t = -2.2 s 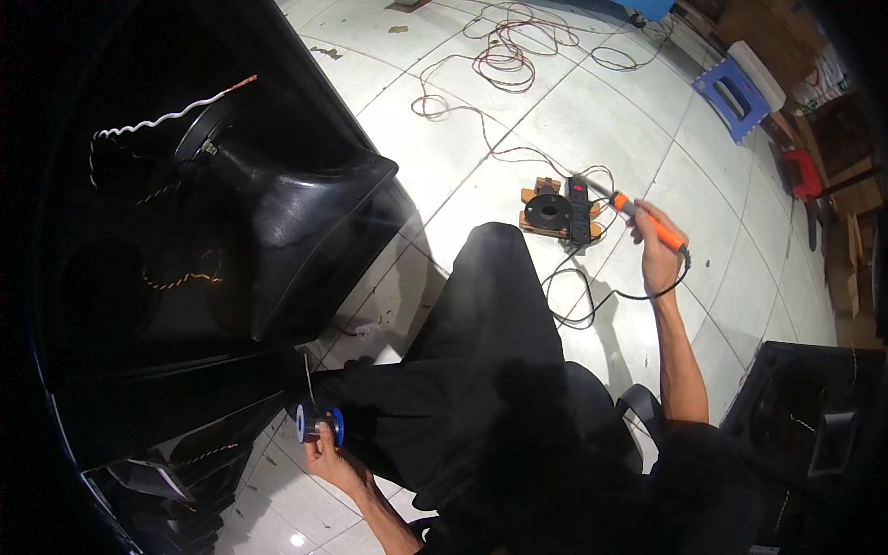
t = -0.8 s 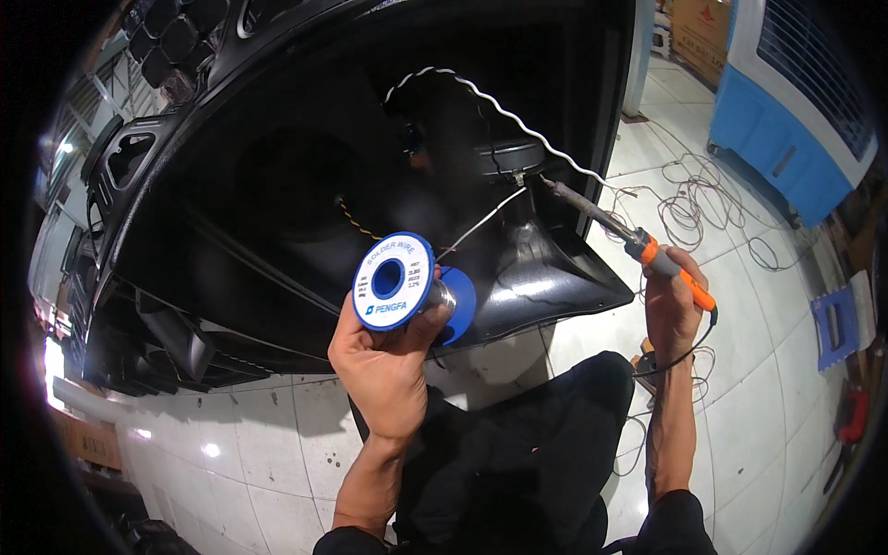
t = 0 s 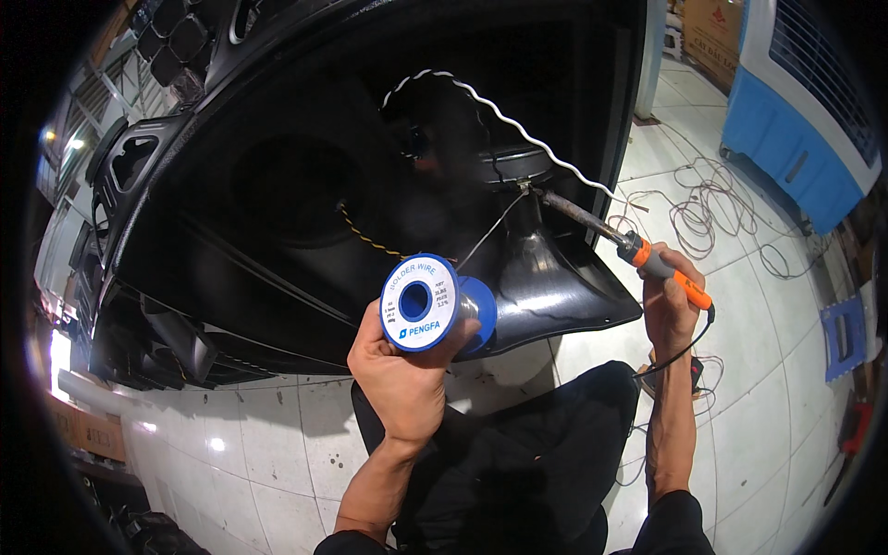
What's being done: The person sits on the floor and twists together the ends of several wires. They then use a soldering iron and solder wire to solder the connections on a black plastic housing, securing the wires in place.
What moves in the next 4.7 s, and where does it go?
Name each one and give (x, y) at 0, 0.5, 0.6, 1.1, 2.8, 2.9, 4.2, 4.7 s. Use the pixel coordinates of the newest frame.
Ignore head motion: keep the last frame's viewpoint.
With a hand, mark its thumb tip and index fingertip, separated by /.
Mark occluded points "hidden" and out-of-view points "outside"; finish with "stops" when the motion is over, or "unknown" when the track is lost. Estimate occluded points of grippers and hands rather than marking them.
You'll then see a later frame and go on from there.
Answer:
blue solder wire spool: (436, 307) (443, 313) (444, 313) (444, 313) (453, 320) (453, 320) hidden (460, 312)
left hand: (474, 326)/(426, 281) (478, 331)/(431, 293) (479, 331)/(432, 293) (481, 330)/(433, 291) (491, 334)/(441, 304) (492, 334)/(442, 303) unknown

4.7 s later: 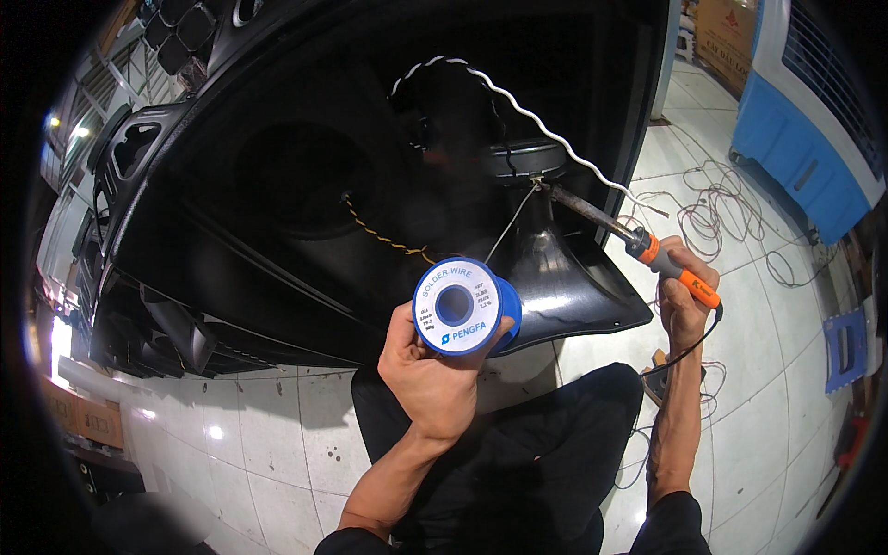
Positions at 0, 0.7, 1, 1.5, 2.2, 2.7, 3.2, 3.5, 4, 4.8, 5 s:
orange-handled soldering iron: (642, 246) (642, 246) (640, 247) (640, 246) (645, 249) (727, 316) (723, 426) (677, 422) (658, 397) hidden hidden
blue solder wire spool: (465, 308) (468, 303) (465, 310) (453, 330) (394, 392) (386, 417) (359, 413) (355, 412) (363, 417) (377, 420) (380, 422)
left hand: (503, 322)/(455, 293) (509, 320)/(457, 290) (505, 327)/(452, 296) (494, 347)/(438, 313) (437, 408)/(378, 369) (400, 425)/(375, 397) (344, 412)/(356, 401) (343, 412)/(355, 399) (352, 418)/(363, 405) (371, 422)/(377, 409) (374, 423)/(379, 410)
right hand: (663, 290)/(660, 252) (660, 292)/(659, 256) (659, 293)/(658, 256) (658, 291)/(659, 256) (664, 292)/(666, 255) (741, 355)/(743, 326) (722, 432)/(728, 420) (672, 430)/(680, 421) (645, 411)/(656, 396) (573, 384)/(572, 364) (531, 349)/(515, 317)

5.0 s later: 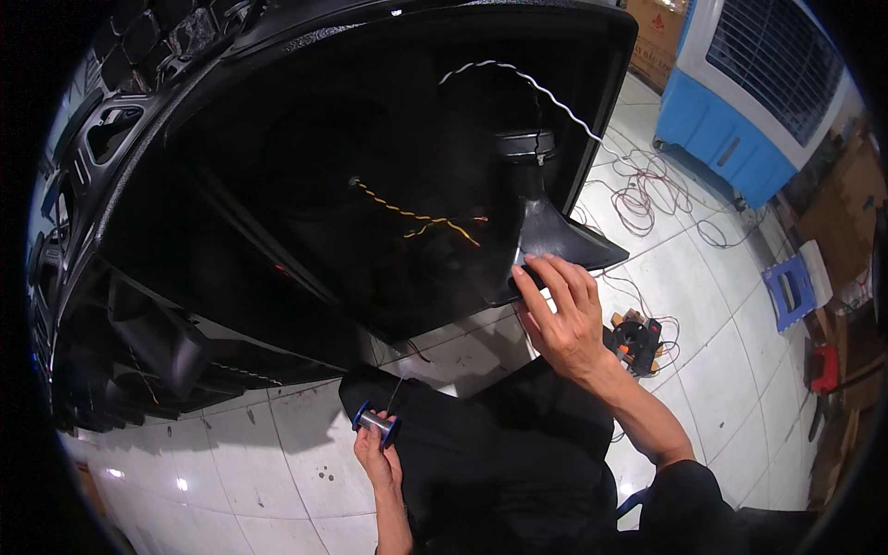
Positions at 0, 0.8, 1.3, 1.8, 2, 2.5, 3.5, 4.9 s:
black horn tweeter: (542, 226) (541, 227) (540, 226) (521, 205) (510, 201) (514, 197) (521, 232) (544, 222)
right hand: (530, 305)/(521, 274) (527, 280)/(519, 266) (524, 286)/(516, 269) (570, 224)/(575, 209) (588, 204)/(593, 190) (591, 210)/(578, 192) (567, 235)/(557, 234) (586, 249)/(570, 233)

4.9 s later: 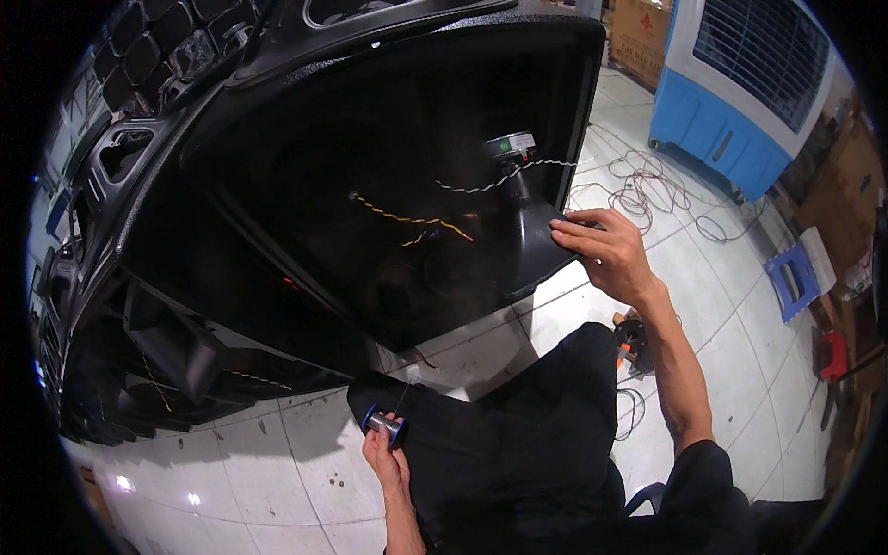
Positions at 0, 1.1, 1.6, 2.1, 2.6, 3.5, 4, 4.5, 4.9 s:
blue solder wire spool: (384, 423) (384, 427) (387, 426) (387, 424) (385, 425) (465, 374) (475, 389) stops
twisted white and black wire: (516, 171) (498, 197) (494, 137) (468, 122) (476, 97) (525, 108) (498, 88) (487, 83) (486, 108)
left hand: (381, 426)/(381, 415) (381, 425)/(381, 415) (385, 425)/(384, 415) (383, 425)/(383, 415) (385, 424)/(383, 415) (467, 377)/(460, 373) (431, 357)/(415, 346) (480, 118)/(468, 121) (460, 144)/(452, 136)
right hand: (576, 249)/(558, 234) (555, 195)/(556, 182) (543, 131)/(548, 126) (478, 103)/(480, 111) (490, 120)/(521, 93) (560, 160)/(548, 151) (531, 119)/(526, 125) (522, 101)/(518, 97) (524, 126)/(518, 121)

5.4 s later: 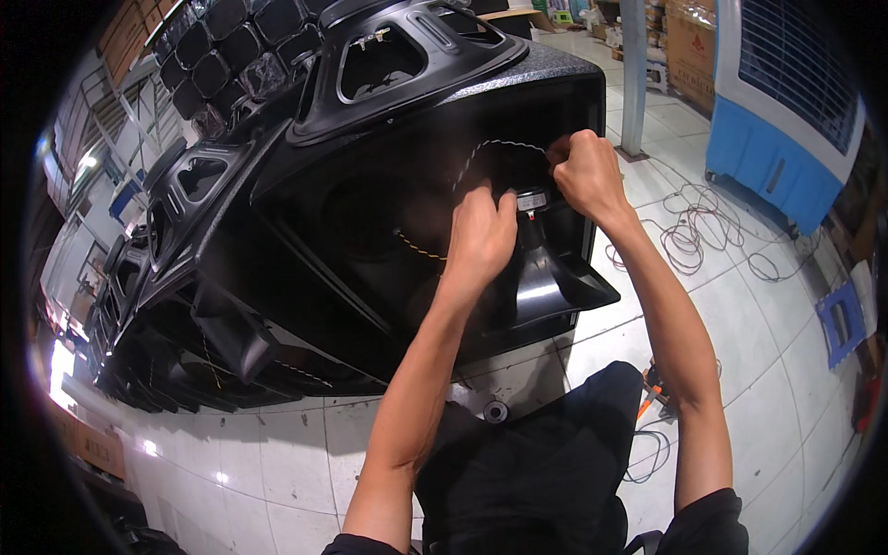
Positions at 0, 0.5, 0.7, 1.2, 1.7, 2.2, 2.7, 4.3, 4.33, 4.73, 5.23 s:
twisted white and black wire: (499, 142) (517, 145) (512, 172) (522, 180) (508, 143) (515, 138) (511, 137) (510, 144) (509, 144) (507, 138) (505, 136)
left hand: (515, 191)/(492, 185) (504, 145)/(488, 151) (484, 160)/(481, 162) (507, 176)/(501, 182) (522, 157)/(505, 180) (528, 168)/(519, 181) (529, 177)/(519, 179) (528, 210)/(524, 199) (528, 209)/(524, 198) (531, 199)/(524, 192) (535, 198)/(525, 194)
right hand: (568, 165)/(558, 151) (570, 173)/(560, 168) (557, 182)/(546, 180) (567, 175)/(554, 173) (535, 168)/(531, 174) (531, 228)/(530, 231) (523, 226)/(518, 230) (541, 220)/(546, 218) (541, 219)/(546, 217) (540, 215)/(547, 212) (519, 252)/(525, 256)

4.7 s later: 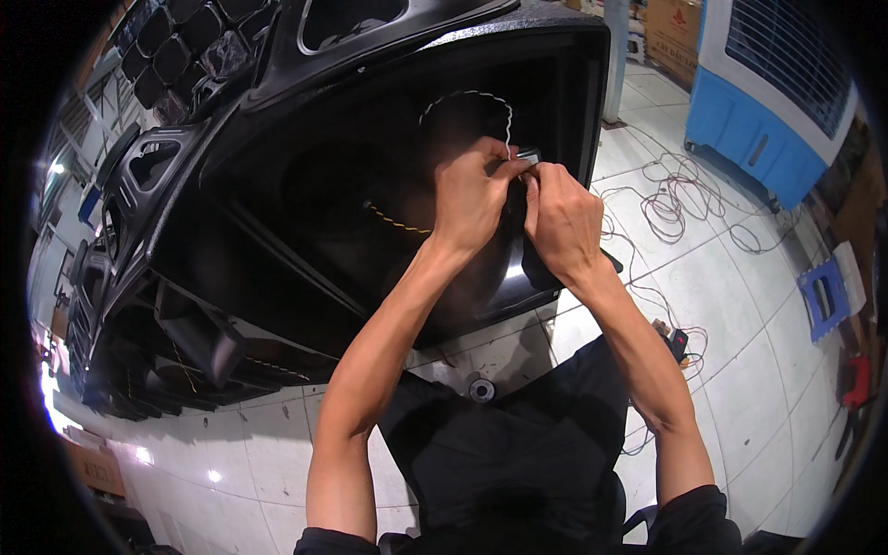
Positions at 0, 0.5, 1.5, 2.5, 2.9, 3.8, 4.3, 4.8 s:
left hand: (519, 163)/(511, 155) (523, 161)/(512, 158) (525, 160)/(510, 156) (525, 163)/(511, 158) (527, 163)/(512, 155) (489, 211)/(461, 171) (487, 382)/(465, 372) (488, 391)/(463, 378)
right hand: (530, 180)/(537, 177) (506, 221)/(513, 225) (525, 195)/(533, 191) (525, 186)/(517, 191) (534, 187)/(523, 186) (540, 169)/(524, 180) (538, 170)/(524, 180) (742, 301)/(741, 297)

